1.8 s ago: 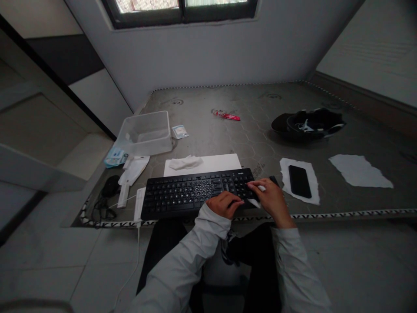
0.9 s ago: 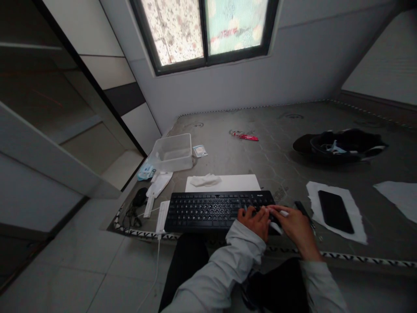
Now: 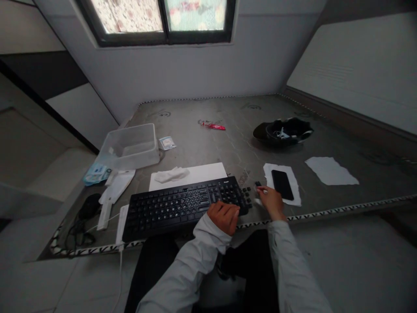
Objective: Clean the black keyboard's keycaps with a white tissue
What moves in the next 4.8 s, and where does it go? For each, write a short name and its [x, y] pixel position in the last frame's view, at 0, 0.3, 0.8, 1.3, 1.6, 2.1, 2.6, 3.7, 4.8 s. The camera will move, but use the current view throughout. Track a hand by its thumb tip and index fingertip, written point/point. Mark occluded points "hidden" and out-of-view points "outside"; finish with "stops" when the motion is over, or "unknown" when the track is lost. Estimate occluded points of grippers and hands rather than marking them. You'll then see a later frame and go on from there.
white tissue: [259, 202] [258, 189] [257, 191] [244, 212] [240, 218] [241, 210] [233, 204] [227, 210] [226, 210]
black keycap: hidden hidden hidden [232, 200] [225, 203] [231, 220] [227, 207] hidden hidden
left hand: [237, 213]/[240, 209] [238, 213]/[240, 212] [239, 215]/[240, 215] [234, 208]/[232, 197] [226, 205]/[225, 199] [235, 227]/[228, 216] [230, 211]/[225, 204] [220, 206]/[219, 208] [217, 208]/[222, 207]
right hand: [259, 190]/[259, 189] [252, 189]/[252, 189] [252, 190]/[251, 190] [235, 196]/[234, 195] [233, 195]/[226, 199] [264, 184]/[239, 184] [246, 184]/[225, 192] [228, 196]/[221, 193] [222, 201]/[222, 198]

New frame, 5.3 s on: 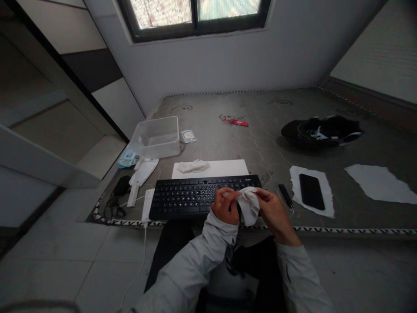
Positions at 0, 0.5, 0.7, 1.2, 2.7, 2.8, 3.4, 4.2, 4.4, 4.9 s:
white tissue: [249, 205] [250, 206] [251, 206] [251, 209] [246, 206] [246, 206] [250, 209] [265, 203] [270, 200] [271, 191]
black keycap: hidden [240, 200] [241, 200] [243, 200] [238, 198] [238, 198] [238, 198] [244, 197] [251, 194] [255, 186]
left hand: [233, 199]/[239, 196] [244, 201]/[242, 195] [247, 202]/[242, 195] [245, 204]/[243, 197] [242, 201]/[240, 193] [241, 200]/[238, 193] [241, 199]/[240, 193] [247, 203]/[245, 191] [246, 201]/[245, 192] [247, 201]/[250, 198]
right hand: [248, 194]/[245, 191] [247, 195]/[244, 192] [248, 196]/[243, 192] [247, 197]/[246, 194] [249, 190]/[244, 194] [249, 190]/[242, 195] [253, 188]/[252, 195] [248, 199]/[246, 197] [254, 195]/[254, 193] [257, 186]/[257, 186]

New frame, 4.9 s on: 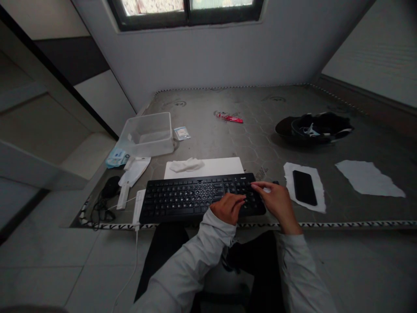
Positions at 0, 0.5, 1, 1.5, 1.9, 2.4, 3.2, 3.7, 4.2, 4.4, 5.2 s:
white tissue: [267, 190] [264, 190] [262, 189] [260, 189] [258, 187] [288, 186] [289, 191] [289, 194] [263, 259] [251, 267] [233, 264]
black keycap: hidden hidden hidden hidden hidden hidden [260, 187] [268, 185] [241, 244] [236, 243] hidden
left hand: [243, 202]/[245, 198] [242, 201]/[245, 198] [242, 201]/[246, 198] [243, 201]/[247, 200] [242, 199]/[247, 199] [243, 198]/[246, 198] [243, 198]/[246, 199] [245, 203]/[248, 202] [242, 250]/[244, 237] [231, 249]/[232, 237] [230, 252]/[231, 237]
right hand: [253, 185]/[252, 184] [252, 185]/[251, 187] [251, 185]/[255, 181] [251, 185]/[256, 185] [251, 186]/[253, 184] [276, 179]/[275, 184] [263, 184]/[265, 188] [275, 185]/[273, 187] [247, 245]/[244, 243] [258, 250]/[251, 235] [246, 249]/[235, 233]

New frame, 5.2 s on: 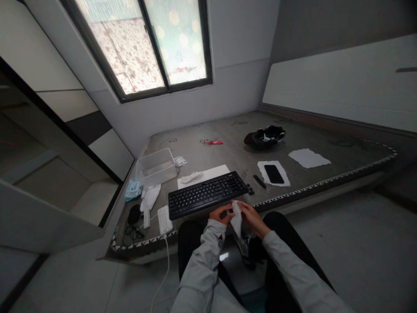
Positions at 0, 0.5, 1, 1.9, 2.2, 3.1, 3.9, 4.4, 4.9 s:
white tissue: [237, 219] [233, 217] [231, 219] [231, 220] [232, 220] [230, 218] stops
left hand: [233, 214]/[232, 207] [230, 212]/[230, 207] [228, 213]/[228, 207] [230, 209]/[229, 209] [232, 211]/[230, 211] [228, 210]/[228, 209] stops
right hand: [238, 203]/[233, 202] [235, 204]/[231, 204] [232, 211]/[227, 211] [234, 206]/[229, 208] [233, 208]/[229, 208] [233, 207]/[229, 207] [231, 209]/[230, 207] [235, 209]/[232, 208] [231, 211]/[230, 208]

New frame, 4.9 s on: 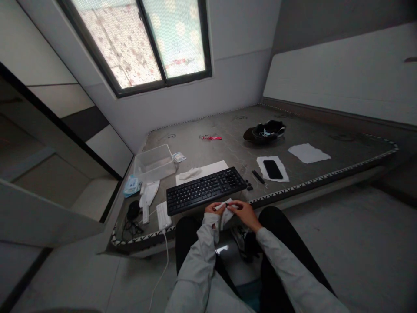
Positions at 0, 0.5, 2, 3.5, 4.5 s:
black keycap: [227, 204] [244, 187] [230, 176] hidden hidden
right hand: [228, 207]/[228, 204] [243, 191]/[243, 188] [231, 176]/[232, 176] [231, 177]/[234, 172] [249, 174]/[250, 174]

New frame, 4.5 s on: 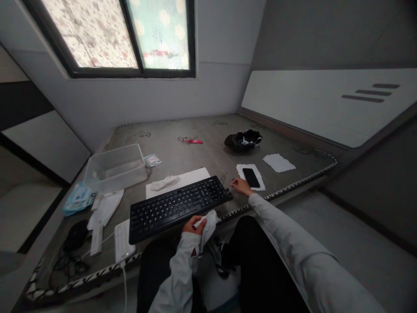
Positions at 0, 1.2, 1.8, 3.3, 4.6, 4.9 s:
white tissue: [208, 227] [214, 228] [213, 236] [208, 237] [218, 236] [221, 241]
black keycap: [231, 186] [232, 213] [219, 230] [217, 236] hidden hidden
right hand: [231, 184]/[232, 184] [235, 217]/[231, 215] [219, 230]/[217, 228] [219, 236]/[218, 236] [220, 231]/[219, 228] [221, 231]/[220, 223]

